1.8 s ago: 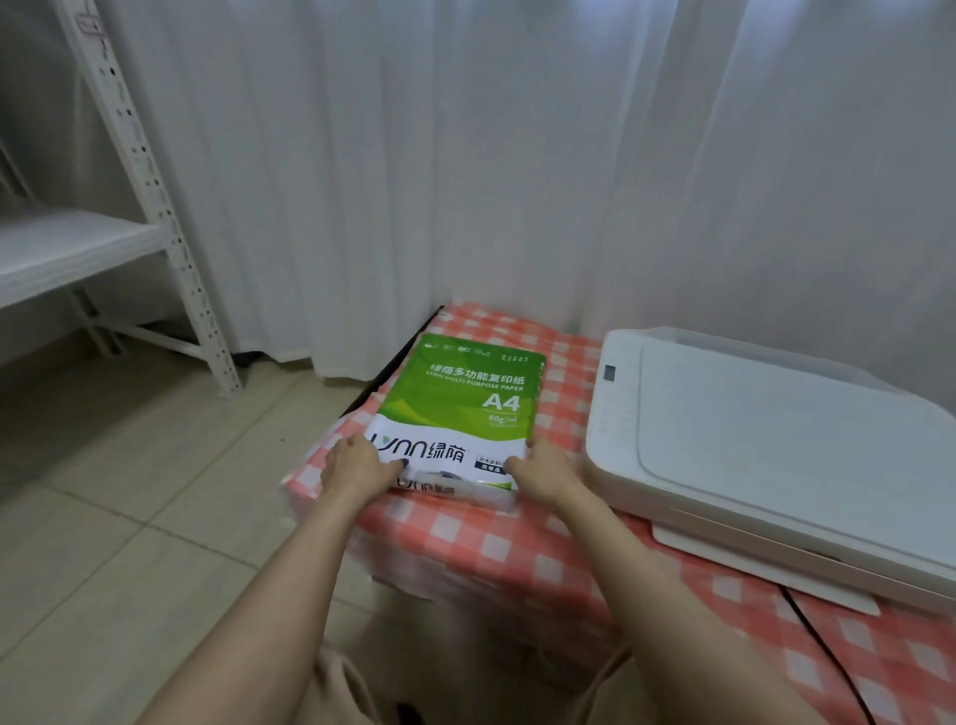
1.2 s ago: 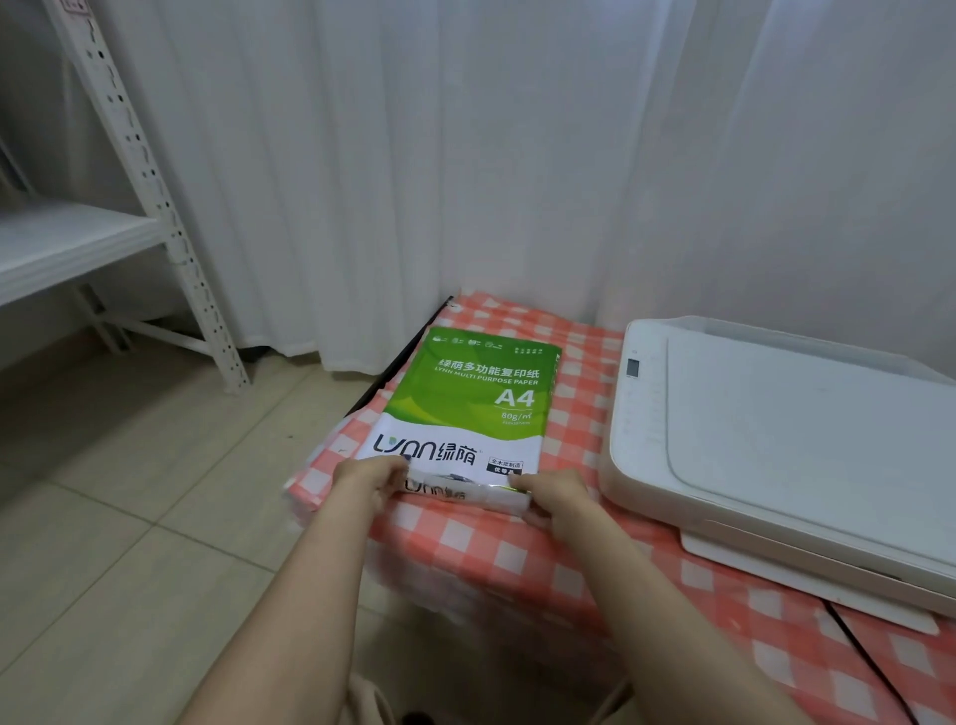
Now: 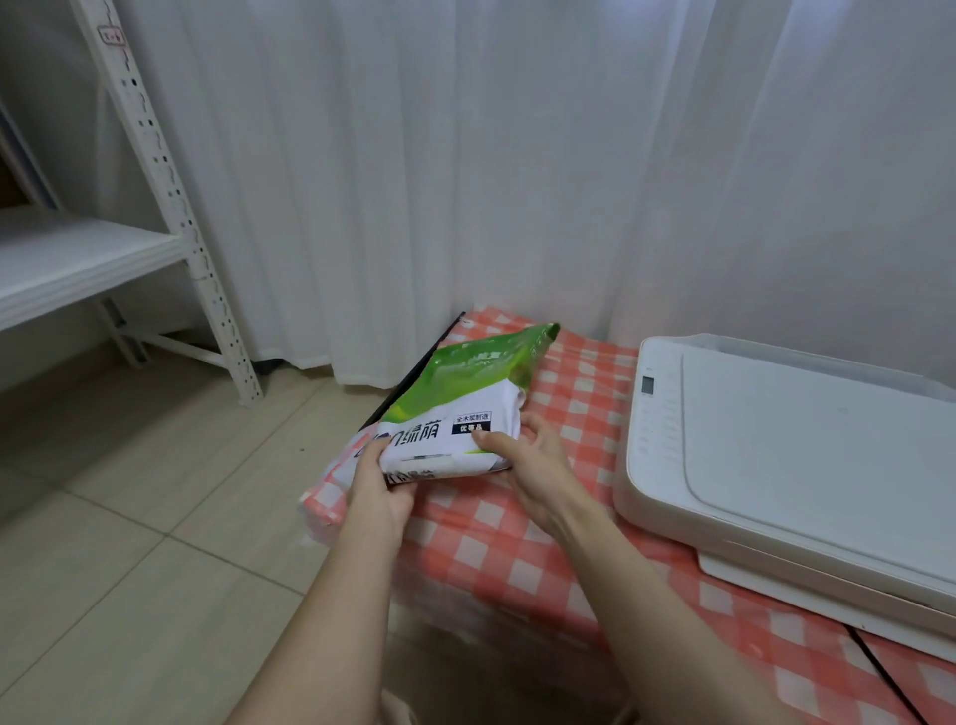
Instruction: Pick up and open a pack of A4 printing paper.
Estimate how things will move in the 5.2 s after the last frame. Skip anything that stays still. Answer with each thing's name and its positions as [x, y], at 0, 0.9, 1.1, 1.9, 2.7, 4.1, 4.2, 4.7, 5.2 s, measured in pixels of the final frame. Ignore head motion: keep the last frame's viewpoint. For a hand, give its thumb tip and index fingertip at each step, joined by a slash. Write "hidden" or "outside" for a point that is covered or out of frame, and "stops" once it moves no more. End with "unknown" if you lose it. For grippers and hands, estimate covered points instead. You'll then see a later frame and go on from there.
green A4 paper pack: [463, 392] [500, 318] [514, 346] [625, 483] [692, 528] [739, 556] [726, 552] [729, 554] [709, 542]
left hand: [402, 439]/[403, 430] [417, 465]/[420, 413] [452, 459]/[425, 428] [566, 491]/[545, 428] [780, 331]/[764, 255] [858, 400]/[895, 446] [854, 398]/[895, 446] [814, 359]/[816, 416] [768, 365]/[808, 409]
right hand: [471, 439]/[491, 420] [554, 374]/[548, 349] [568, 412]/[581, 364] [691, 486]/[708, 443] [830, 429]/[855, 368] [947, 384]/[851, 376] [908, 390]/[853, 353] [851, 404]/[811, 401] [789, 377]/[770, 375]

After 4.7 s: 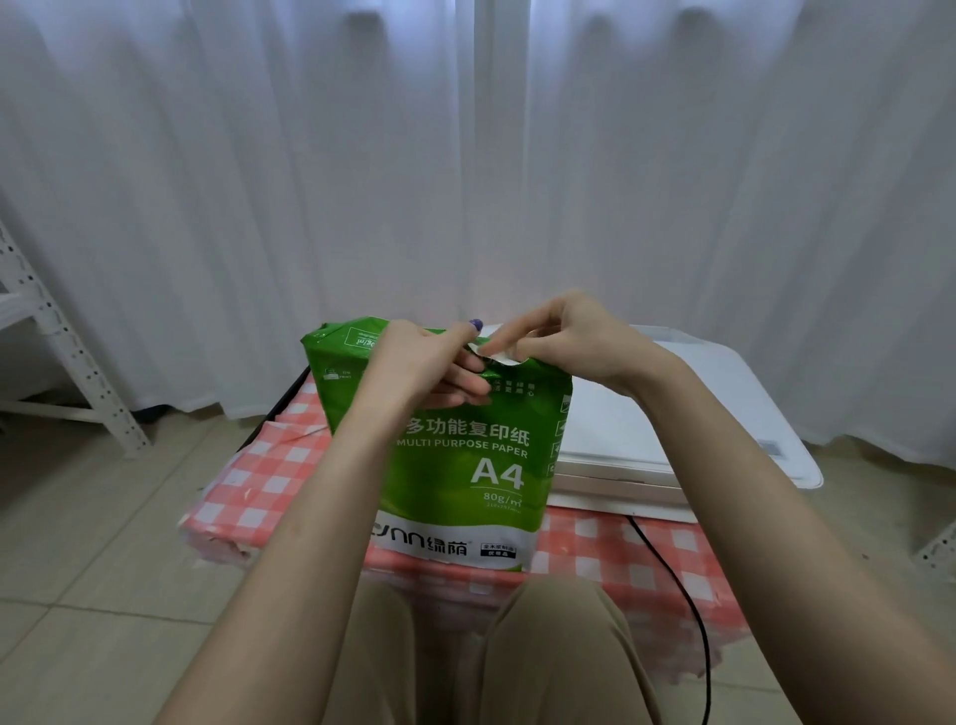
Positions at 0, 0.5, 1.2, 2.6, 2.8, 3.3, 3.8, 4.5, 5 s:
left hand: [481, 327]/[486, 362] [467, 335]/[487, 359] [463, 348]/[480, 377] [454, 348]/[472, 398] [454, 345]/[482, 385] [460, 362]/[449, 411] [446, 318]/[434, 375] [434, 332]/[432, 371] [427, 358]/[438, 374]
right hand: [509, 351]/[482, 354] [481, 340]/[480, 341] [484, 345]/[481, 342] [454, 333]/[465, 346] [456, 332]/[468, 341] [457, 336]/[465, 343] [427, 327]/[456, 355] [431, 336]/[436, 354] [442, 328]/[441, 337]

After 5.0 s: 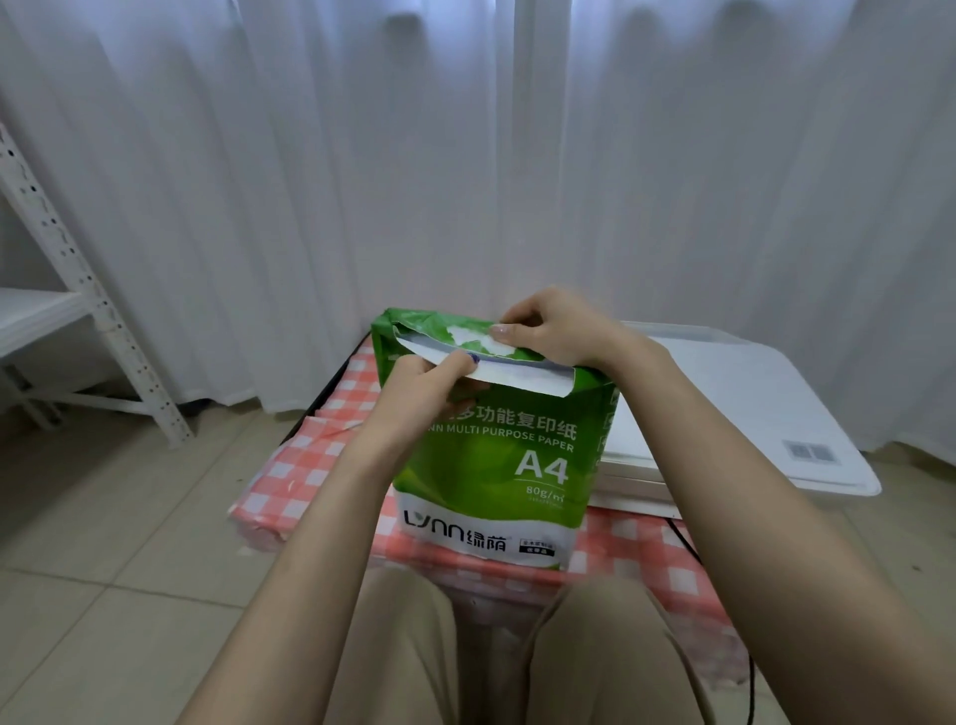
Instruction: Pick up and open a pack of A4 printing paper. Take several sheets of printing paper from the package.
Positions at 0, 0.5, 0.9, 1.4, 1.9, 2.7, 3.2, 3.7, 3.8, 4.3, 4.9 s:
left hand: [475, 358]/[486, 373] [423, 285]/[395, 266] [408, 354]/[440, 356] [389, 348]/[405, 346] [404, 359]/[427, 331] [401, 368]/[446, 334] [395, 373]/[443, 344] [393, 370]/[444, 345] [393, 372]/[444, 346] [395, 373]/[447, 348] [420, 306]/[414, 331]
right hand: [489, 327]/[486, 336] [473, 340]/[474, 338] [495, 319]/[506, 344] [519, 303]/[495, 324] [493, 338]/[484, 339] [477, 342]/[494, 339] [473, 350]/[498, 350] [491, 349]/[493, 353] [491, 353]/[492, 352] [489, 348]/[497, 356] [483, 336]/[500, 342]

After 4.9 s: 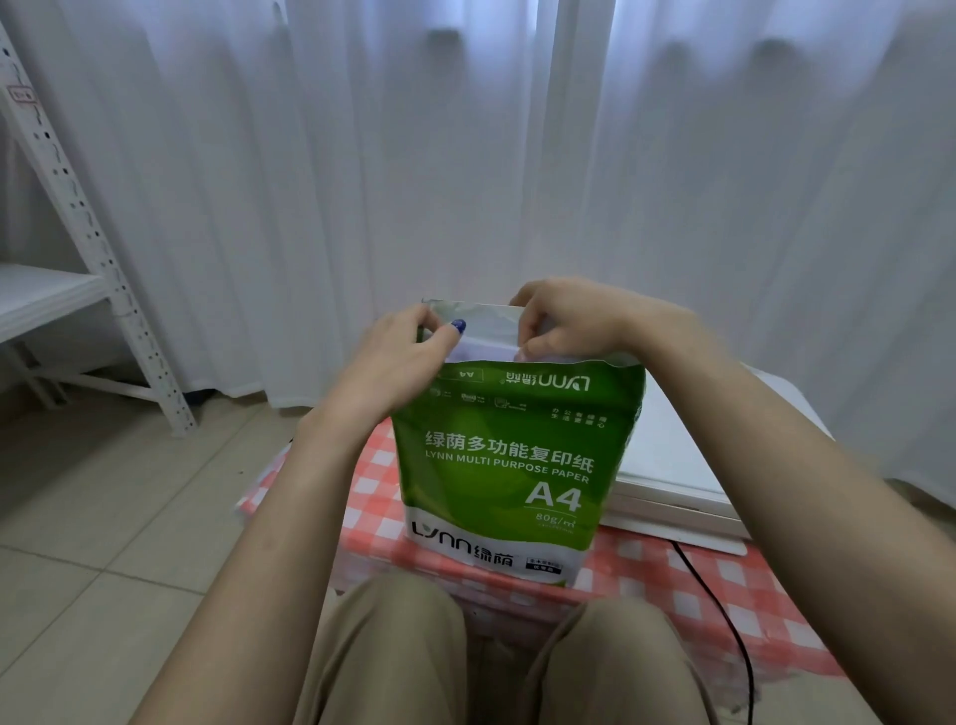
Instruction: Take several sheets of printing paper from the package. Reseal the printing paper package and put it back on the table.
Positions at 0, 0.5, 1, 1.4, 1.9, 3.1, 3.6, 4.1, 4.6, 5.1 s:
several white paper sheets: [490, 348] [509, 313] [536, 266] [604, 171] [727, 101] [710, 419] [754, 429] stops
left hand: [457, 317]/[448, 341] [439, 314]/[393, 251] [456, 310]/[439, 328] [462, 337]/[442, 322] [464, 339]/[439, 332] [454, 337]/[433, 326] [423, 343]/[385, 331] [423, 355]/[423, 344] [419, 333]/[431, 348] [420, 325]/[427, 348]
right hand: [514, 351]/[530, 358] [511, 265]/[513, 268] [561, 136]/[550, 139] outside/[715, 5] outside [791, 470]/[780, 474] [608, 339]/[614, 343] [601, 377]/[611, 383] [603, 359]/[602, 369] [602, 371]/[632, 381]

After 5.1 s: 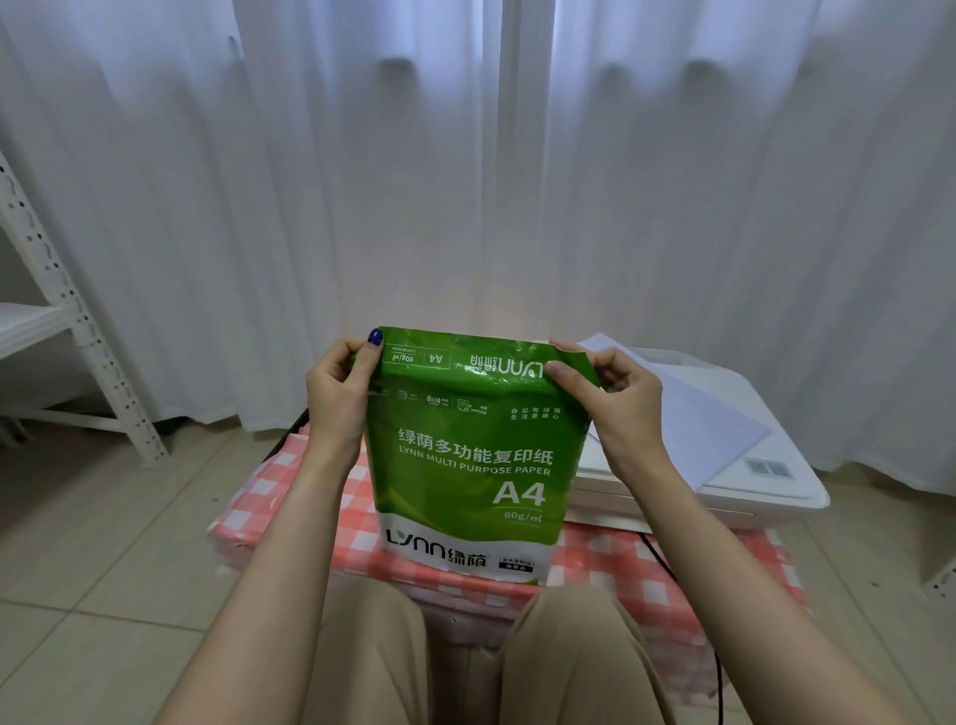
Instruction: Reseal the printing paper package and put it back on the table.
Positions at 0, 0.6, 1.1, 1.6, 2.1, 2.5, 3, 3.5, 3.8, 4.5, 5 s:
left hand: [376, 337]/[383, 358] [401, 335]/[393, 349] [390, 331]/[386, 341] [431, 356]/[428, 343] [428, 348]/[423, 344] [513, 354]/[507, 359] [485, 349]/[439, 383] [432, 339]/[388, 369] [442, 342]/[401, 373] [525, 336]/[479, 370] [397, 306]/[395, 337]
right hand: [549, 370]/[576, 378] [516, 355]/[542, 329] [519, 363]/[524, 329] [516, 357]/[521, 329] [523, 364]/[535, 337] [520, 379]/[519, 365] [520, 384]/[535, 370] [530, 385]/[534, 373] [530, 385]/[530, 376] [532, 384]/[536, 377] [549, 359]/[529, 361]

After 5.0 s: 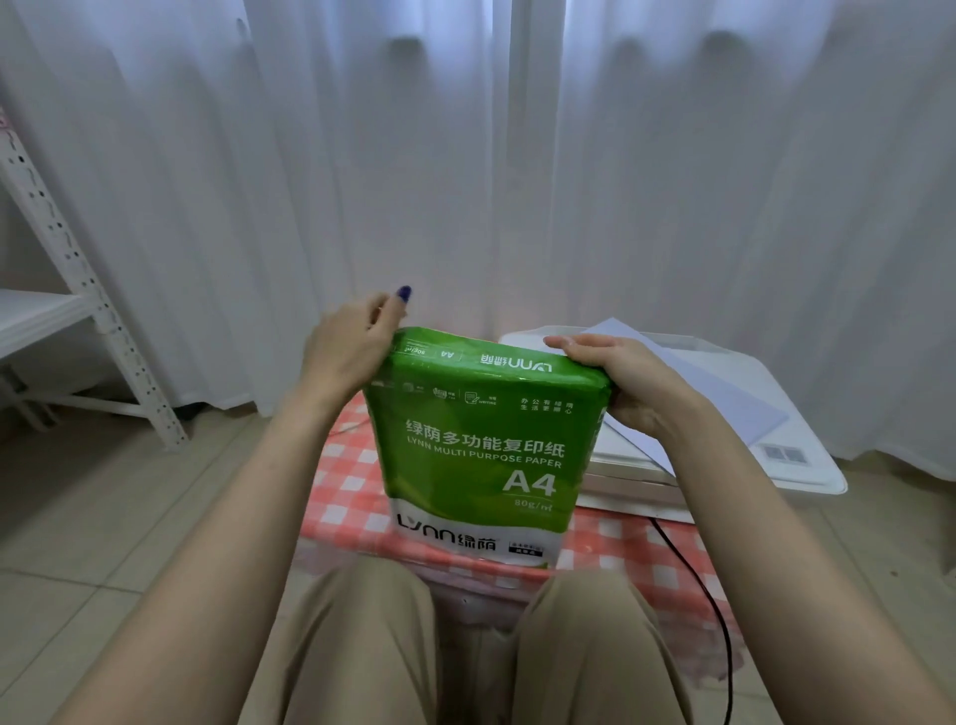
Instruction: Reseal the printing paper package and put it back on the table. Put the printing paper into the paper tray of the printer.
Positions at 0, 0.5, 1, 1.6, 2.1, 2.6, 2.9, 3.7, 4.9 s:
green A4 paper pack: [481, 453] [478, 455] [405, 401] [382, 387] [393, 389] [391, 404] stops
several white paper sheets: [705, 390] [705, 390] [705, 390] [705, 390] [705, 390] [705, 390] [705, 390] [637, 329] [754, 408]
left hand: [405, 288]/[404, 320] [412, 481]/[406, 459] [345, 439]/[338, 413] [345, 389]/[319, 377] [354, 393]/[332, 384] [353, 407]/[344, 398] [402, 384]/[394, 370] [545, 363]/[530, 366] [562, 410]/[585, 380]
right hand: [558, 341]/[538, 344] [546, 471]/[542, 446] [472, 392]/[476, 370] [441, 383]/[442, 378] [450, 386]/[448, 378] [434, 399]/[435, 396] [459, 358]/[460, 348] [708, 384]/[726, 370] [701, 408]/[709, 434]

